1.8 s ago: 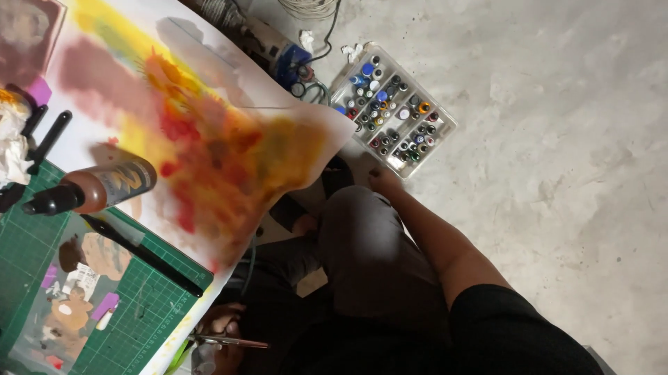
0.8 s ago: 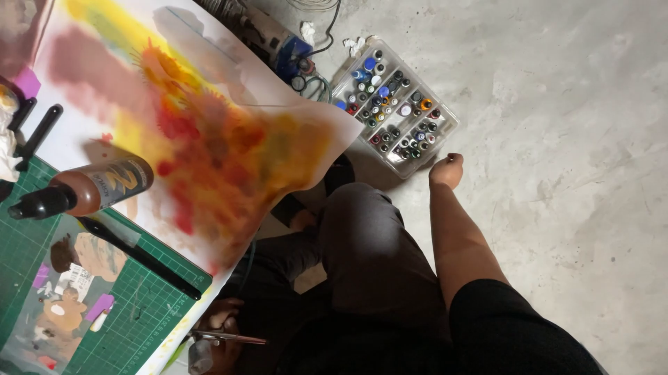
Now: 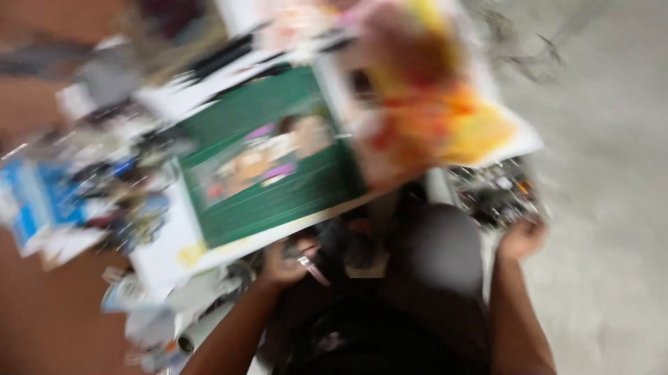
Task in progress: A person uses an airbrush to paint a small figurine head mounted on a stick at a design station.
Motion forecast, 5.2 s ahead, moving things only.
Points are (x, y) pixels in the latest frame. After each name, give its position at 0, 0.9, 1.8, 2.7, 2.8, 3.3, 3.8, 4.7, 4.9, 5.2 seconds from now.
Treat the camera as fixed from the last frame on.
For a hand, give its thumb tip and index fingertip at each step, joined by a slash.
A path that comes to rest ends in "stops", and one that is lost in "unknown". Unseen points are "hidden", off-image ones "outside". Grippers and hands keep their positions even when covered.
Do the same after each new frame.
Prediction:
airbrush with clear cup and red handle: (305, 262) (348, 322) (358, 316) (367, 316) (369, 318) (370, 323) (355, 324) (353, 290) (347, 301) (346, 292)
left hand: (305, 246)/(311, 245) (203, 326)/(211, 318) outside outside (241, 368)/(232, 361) outside outside outside outside/(257, 373) (264, 365)/(263, 354)
right hand: (526, 220)/(536, 213) (344, 330)/(337, 305) (352, 323)/(344, 310) (360, 322)/(351, 312) (363, 322)/(354, 311) (358, 322)/(351, 312) (344, 318)/(337, 308) (348, 301)/(340, 287) (341, 309)/(332, 295) (341, 307)/(333, 296)

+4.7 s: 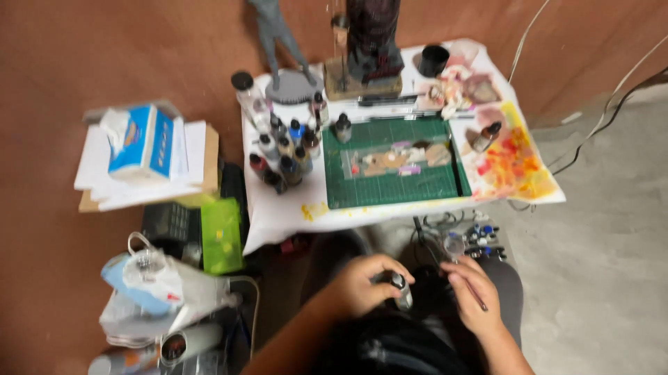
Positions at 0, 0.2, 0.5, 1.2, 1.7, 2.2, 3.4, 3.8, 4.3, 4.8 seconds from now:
airbrush with clear cup and red handle: (459, 274) (460, 276) (457, 271) (455, 284) (426, 275) (429, 281) (450, 286) (455, 262) (451, 267) (453, 277)
pale dropper bottle with black cap: (402, 292) (400, 314) (403, 292) (402, 319) (416, 286) (417, 305) (397, 290) (418, 267) (416, 270) (425, 289)
left hand: (397, 304)/(405, 287) (402, 303)/(409, 289) (400, 295)/(408, 282) (402, 301)/(412, 288) (408, 277)/(409, 266) (425, 316)/(431, 294) (401, 300)/(403, 273) (423, 287)/(418, 260) (422, 280)/(419, 258) (426, 303)/(427, 278)
right hand: (454, 281)/(444, 273) (454, 280)/(443, 273) (451, 281)/(441, 276) (448, 280)/(438, 274) (415, 307)/(419, 278) (417, 302)/(417, 278) (439, 277)/(436, 272) (432, 265)/(435, 256) (429, 266)/(431, 259) (438, 283)/(434, 277)

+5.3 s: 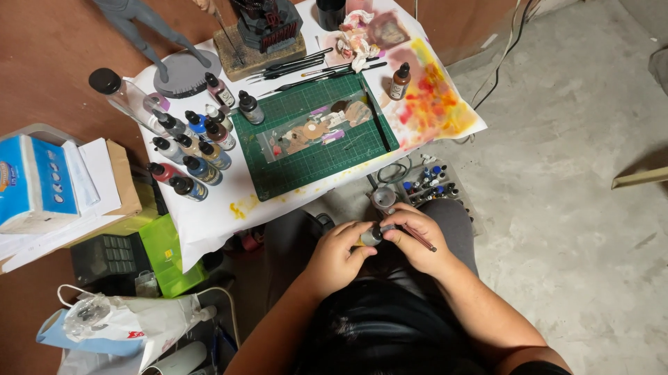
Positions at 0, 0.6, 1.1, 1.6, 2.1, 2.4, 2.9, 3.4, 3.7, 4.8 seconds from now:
airbrush with clear cup and red handle: (400, 222) (404, 231) (396, 240) (395, 241) (396, 240) (396, 241) (399, 242) (400, 242) (400, 243) (411, 219)
pale dropper bottle with black cap: (369, 237) (344, 217) (362, 206) (337, 190) (344, 190) (347, 188) (351, 189) (355, 188) (354, 189) (370, 225)
left hand: (377, 249)/(373, 224) (352, 224)/(346, 202) (355, 198)/(363, 193) (368, 205)/(367, 202) (371, 205)/(367, 204) (370, 205)/(369, 204) (364, 204)/(369, 203) (364, 202)/(370, 204) (364, 200)/(371, 204) (374, 235)/(376, 213)
right hand: (380, 233)/(381, 226) (387, 234)/(387, 224) (379, 245)/(378, 236) (377, 244)/(378, 235) (377, 244)/(378, 235) (376, 244)/(378, 234) (378, 243)/(380, 234) (380, 244)/(382, 234) (380, 244)/(383, 234) (396, 226)/(393, 214)

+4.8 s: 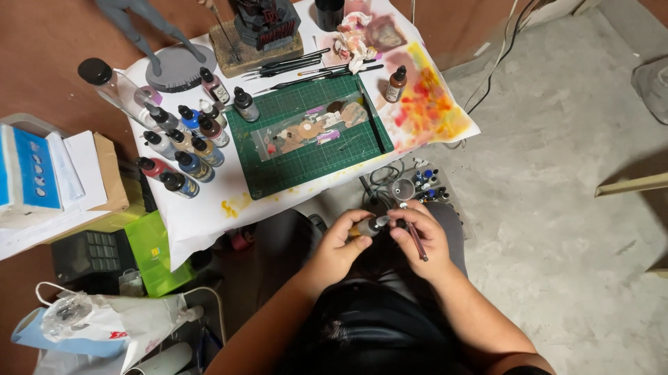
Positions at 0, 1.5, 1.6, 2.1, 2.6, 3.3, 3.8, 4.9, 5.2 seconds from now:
airbrush with clear cup and red handle: (407, 222) (415, 228) (413, 231) (434, 217) (452, 180) (431, 183) (431, 192) (429, 196) (415, 220)
pale dropper bottle with black cap: (365, 227) (207, 220) (187, 216) (181, 202) (186, 197) stops
left hand: (369, 238)/(372, 216) (231, 208)/(205, 205) (211, 206)/(185, 204) (201, 199)/(167, 200) (207, 209)/(164, 210) (320, 263)/(318, 255) (321, 262)/(319, 253) (319, 260)/(318, 255) (333, 240)/(323, 245)
right hand: (392, 229)/(389, 217) (394, 227)/(394, 220) (393, 231)/(394, 223) (420, 211)/(415, 204) (446, 177)/(453, 166) (421, 177)/(428, 170) (423, 186)/(431, 178) (421, 192)/(428, 183) (407, 216)/(401, 210)

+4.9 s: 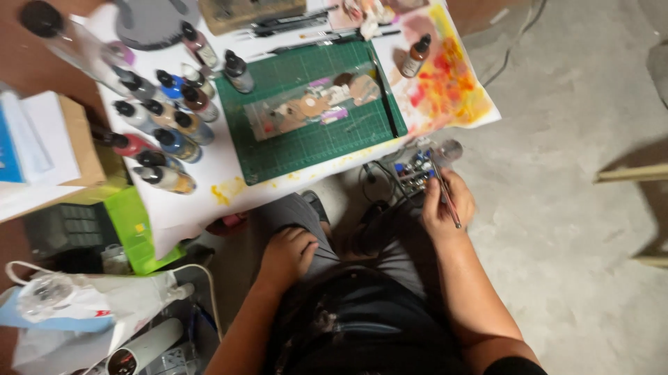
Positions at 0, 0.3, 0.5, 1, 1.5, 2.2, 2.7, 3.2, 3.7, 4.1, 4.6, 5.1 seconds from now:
airbrush with clear cup and red handle: (441, 185) (421, 209) (411, 218) (399, 215) (397, 213) (398, 211) (409, 205) (522, 178) (539, 125) (570, 129) (643, 183) outside
figurine head on a stick: outside outside outside outside outside outside outside (421, 201) (430, 198) (448, 200) (443, 231) (438, 224)
left hand: (316, 245)/(315, 238) (334, 228)/(324, 233) (299, 146)/(303, 140) outside outside outside (329, 32)/(339, 38) (402, 213)/(398, 225) (407, 196)/(414, 198) (429, 200)/(434, 201) (423, 227)/(430, 232) (412, 229)/(417, 232)
right hand: (433, 180)/(442, 171) (413, 204)/(408, 198) (403, 213)/(398, 208) (396, 217)/(389, 209) (393, 212)/(387, 207) (393, 210)/(389, 206) (403, 203)/(400, 198) (511, 174)/(508, 168) (537, 123)/(537, 115) (565, 127)/(566, 118) (637, 177)/(639, 166) outside

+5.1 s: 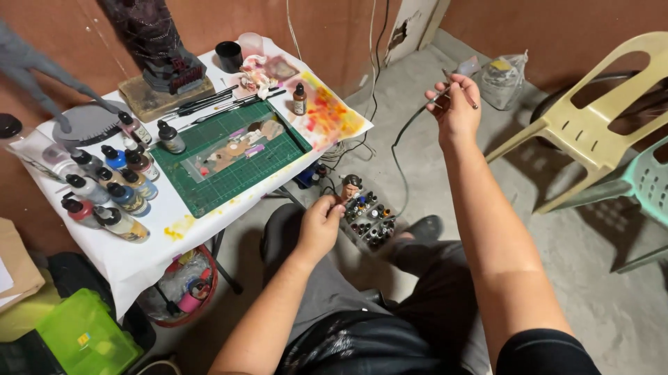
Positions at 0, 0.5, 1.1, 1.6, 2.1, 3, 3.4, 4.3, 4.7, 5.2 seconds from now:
airbrush with clear cup and red handle: (460, 87) (435, 176) (428, 185) (443, 179) (485, 154) (447, 151) stops
figurine head on a stick: (351, 189) (403, 137) (429, 121) (431, 121) (422, 126) stops
left hand: (339, 206)/(343, 206) (400, 163)/(404, 162) (426, 144)/(429, 142) (421, 149)/(424, 147) (412, 152)/(415, 151) stops
right hand: (457, 86)/(455, 80) (429, 172)/(424, 168) (423, 179)/(417, 182) (437, 174)/(435, 171) (481, 149)/(490, 144) (444, 148)/(449, 143) stops

